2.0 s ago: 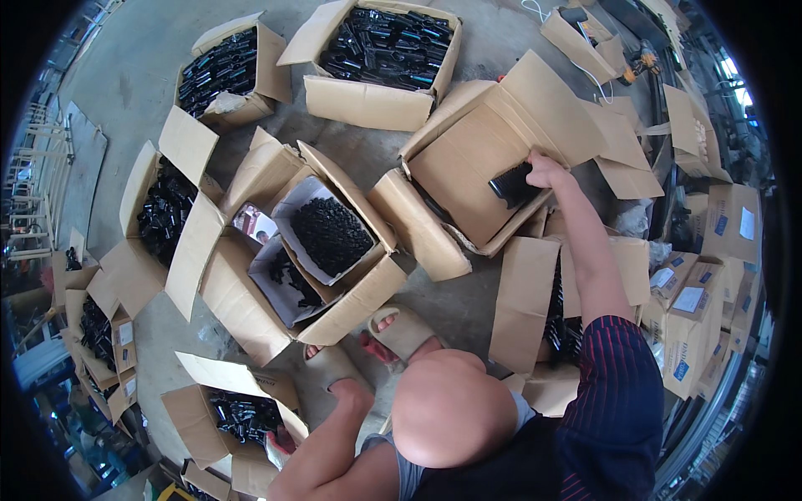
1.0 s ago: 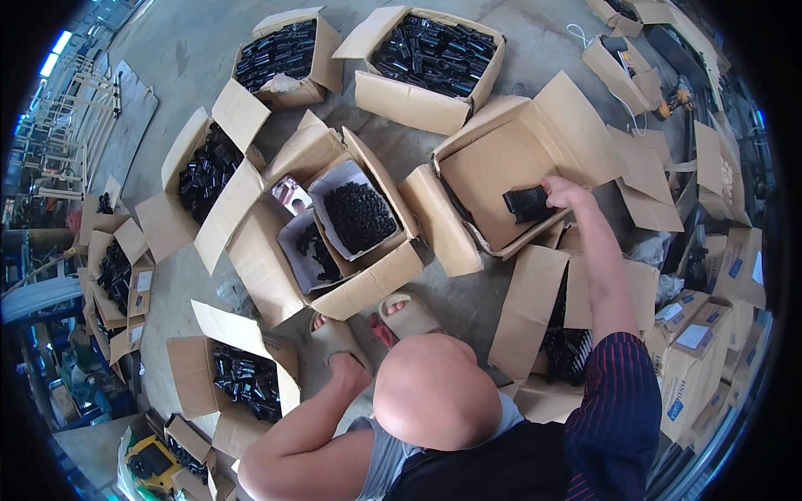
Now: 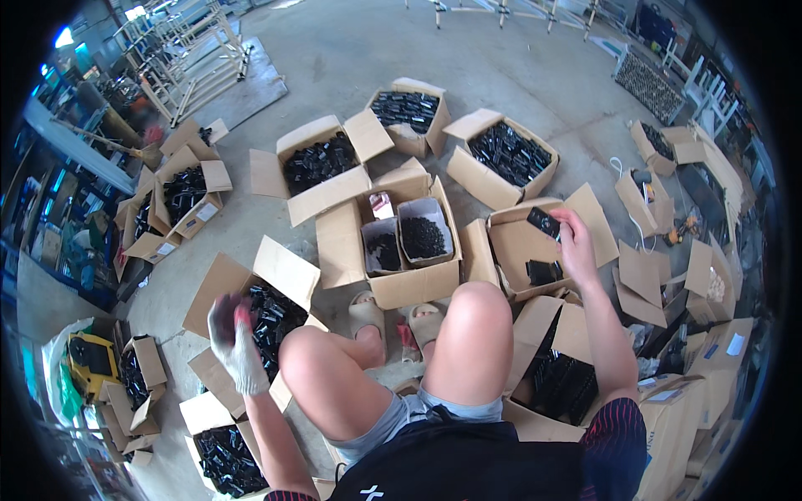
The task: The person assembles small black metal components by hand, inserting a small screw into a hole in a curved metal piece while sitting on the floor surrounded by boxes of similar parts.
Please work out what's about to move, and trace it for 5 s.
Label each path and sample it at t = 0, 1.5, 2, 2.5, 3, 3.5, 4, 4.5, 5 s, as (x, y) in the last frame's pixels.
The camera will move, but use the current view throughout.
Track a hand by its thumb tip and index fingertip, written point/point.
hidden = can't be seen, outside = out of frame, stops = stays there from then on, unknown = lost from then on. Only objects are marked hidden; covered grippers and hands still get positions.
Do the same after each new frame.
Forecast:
black metal pipe clamp: (544, 223) (407, 254) (394, 281) (395, 281) (390, 287) (387, 287) (374, 294) (376, 285) (379, 279)
left hand: (241, 310)/(226, 295) (399, 263)/(400, 242) (400, 289)/(391, 272) (396, 299)/(389, 274) (393, 302)/(387, 284) (391, 300)/(385, 283) (375, 294)/(369, 287) (379, 288)/(369, 277) (385, 286)/(371, 270)
right hand: (561, 223)/(551, 215) (409, 251)/(416, 242) (396, 272)/(403, 266) (392, 276)/(396, 268) (387, 280)/(391, 274) (385, 277)/(388, 273) (390, 270)/(388, 273) (390, 289)/(385, 282) (390, 271)/(394, 267)

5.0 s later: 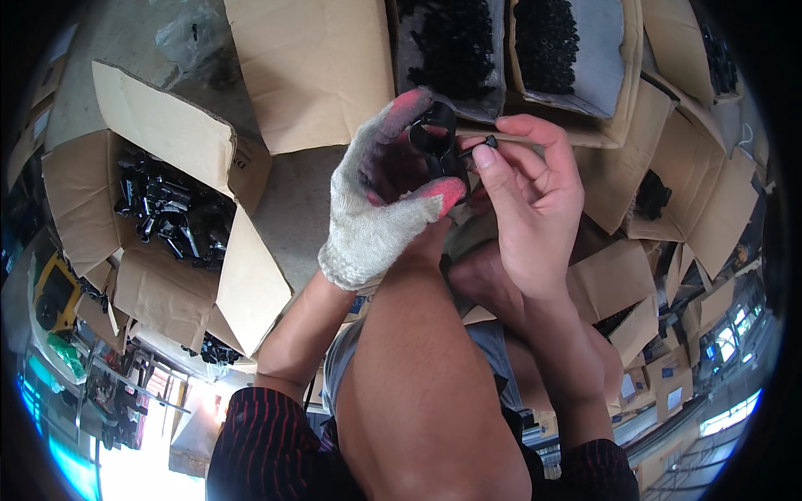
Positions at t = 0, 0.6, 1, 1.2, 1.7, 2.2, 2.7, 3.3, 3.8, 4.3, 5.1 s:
black metal pipe clamp: (440, 148) (453, 161) (460, 167) (470, 172) (469, 150) (478, 122) (448, 113) (464, 115) (484, 123) stops
small black screw: (480, 147) (481, 164) (483, 168) hidden hidden hidden hidden hidden hidden hidden hidden
small black nut: hidden hidden hidden hidden hidden hidden hidden (495, 125) (504, 137) (497, 142) (504, 141)
left hand: (459, 195)/(411, 97) (456, 219)/(420, 118) (461, 226)/(436, 131) (465, 218)/(453, 148) (462, 191)/(444, 103) (478, 155)/(480, 136) (461, 139)/(455, 116) (477, 153)/(455, 127) (487, 164)/(456, 123) stops
right hand: (486, 148)/(496, 127) (480, 182)/(497, 171) (483, 181)/(494, 175) (487, 178)/(499, 177) (476, 167)/(515, 129) (505, 122)/(520, 105) (538, 52)/(537, 38) (499, 133)/(498, 107) (509, 144)/(511, 124) (499, 142)/(506, 132) (504, 149)/(508, 133)

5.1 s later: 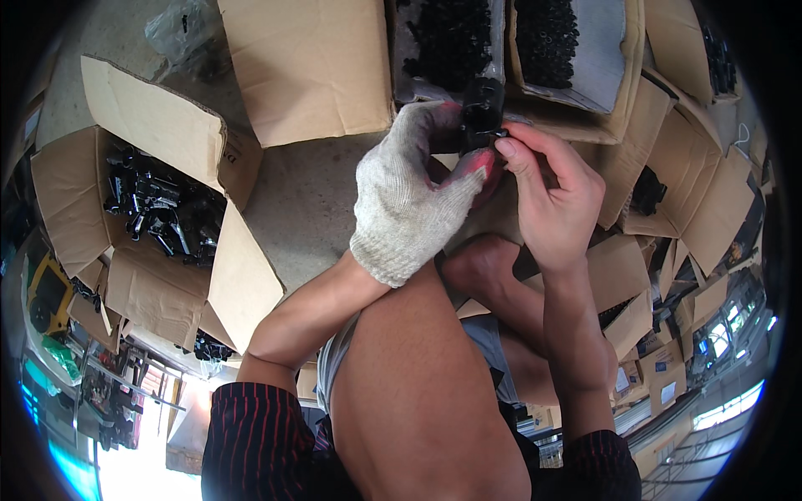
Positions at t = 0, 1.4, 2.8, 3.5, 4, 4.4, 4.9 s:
black metal pipe clamp: (481, 115) (454, 128) (508, 141) (478, 127) (133, 309) hidden hidden
black metal pipe clamp: hidden hidden hidden hidden (642, 189) (632, 168) (631, 184)
small black nut: (501, 134) (489, 137) (533, 161) hidden hidden hidden hidden
left hand: (483, 158)/(453, 113) (465, 150)/(450, 114) (507, 191)/(498, 123) (490, 169)/(468, 120) (134, 323)/(152, 246) (197, 272)/(184, 219) (587, 226)/(617, 132)
right hand: (501, 142)/(506, 126) (491, 150)/(502, 135) (524, 167)/(540, 152) (497, 148)/(510, 145) (644, 189)/(647, 194) (629, 177)/(636, 178) (637, 187)/(638, 165)

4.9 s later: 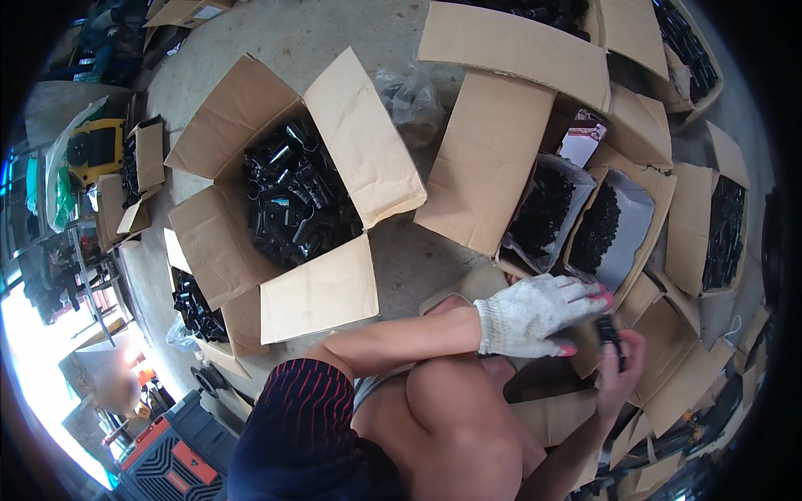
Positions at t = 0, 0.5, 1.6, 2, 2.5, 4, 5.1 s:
black metal pipe clamp: (610, 341) (538, 301) (522, 301) (525, 299) (497, 292) (496, 276) (515, 280)
left hand: (576, 342)/(606, 295) (528, 323)/(535, 283) (497, 331)/(519, 275) (506, 334)/(522, 274) (496, 316)/(495, 256) (499, 296)/(490, 238) (510, 320)/(507, 250)
right hand: (613, 343)/(619, 330) (542, 311)/(553, 286) (518, 310)/(535, 287) (521, 306)/(535, 288) (553, 249)/(555, 241) (529, 223)/(528, 214) (524, 298)/(532, 294)

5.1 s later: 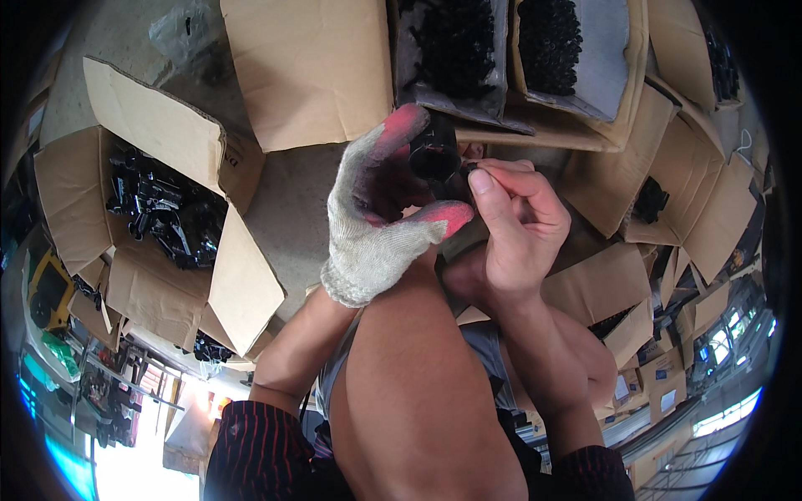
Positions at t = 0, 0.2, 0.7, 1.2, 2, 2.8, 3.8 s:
black metal pipe clamp: (439, 159) (442, 164) (464, 151) (456, 139) (453, 135) (453, 134) (456, 129)
left hand: (459, 228)/(403, 118) (457, 224)/(403, 121) (451, 192)/(447, 136) (451, 169)/(448, 134) (451, 184)/(430, 146) (458, 181)/(440, 138) (462, 170)/(440, 133)
right hand: (469, 180)/(479, 170) (463, 185)/(472, 173) (469, 170)/(467, 144) (534, 45)/(535, 38) (520, 42)/(520, 37) (540, 43)/(538, 38) (487, 154)/(489, 131)

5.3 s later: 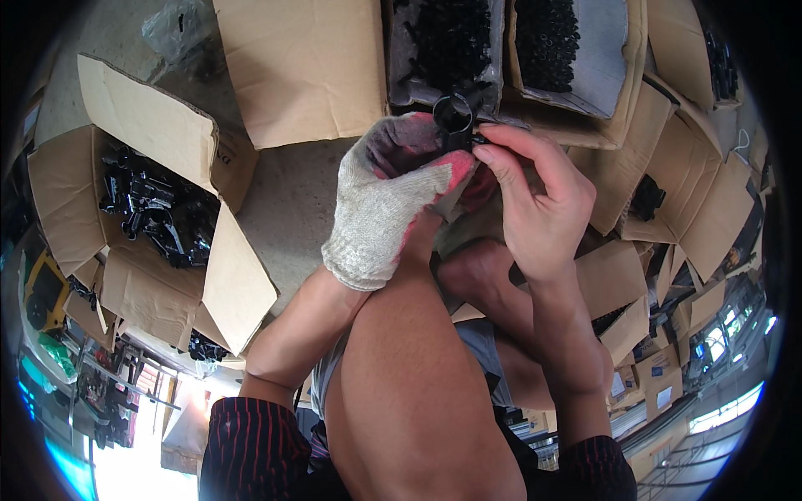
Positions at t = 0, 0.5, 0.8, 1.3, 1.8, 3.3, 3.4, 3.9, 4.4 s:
black metal pipe clamp: (455, 125) (456, 124) (455, 124) (456, 125) (457, 124) (438, 126) (441, 131) (430, 121) (114, 275)
left hand: (456, 165)/(439, 127) (457, 165)/(439, 127) (456, 166)/(438, 125) (459, 166)/(439, 127) (457, 167)/(439, 127) (443, 165)/(425, 128) (441, 166)/(427, 130) (429, 158)/(418, 132) (117, 295)/(118, 254)
right hand: (485, 147)/(489, 128) (481, 147)/(489, 127) (480, 146)/(489, 128) (484, 148)/(491, 128) (481, 147)/(492, 130) (470, 155)/(488, 145) (464, 154)/(482, 143) (487, 144)/(489, 156) (638, 187)/(646, 191)

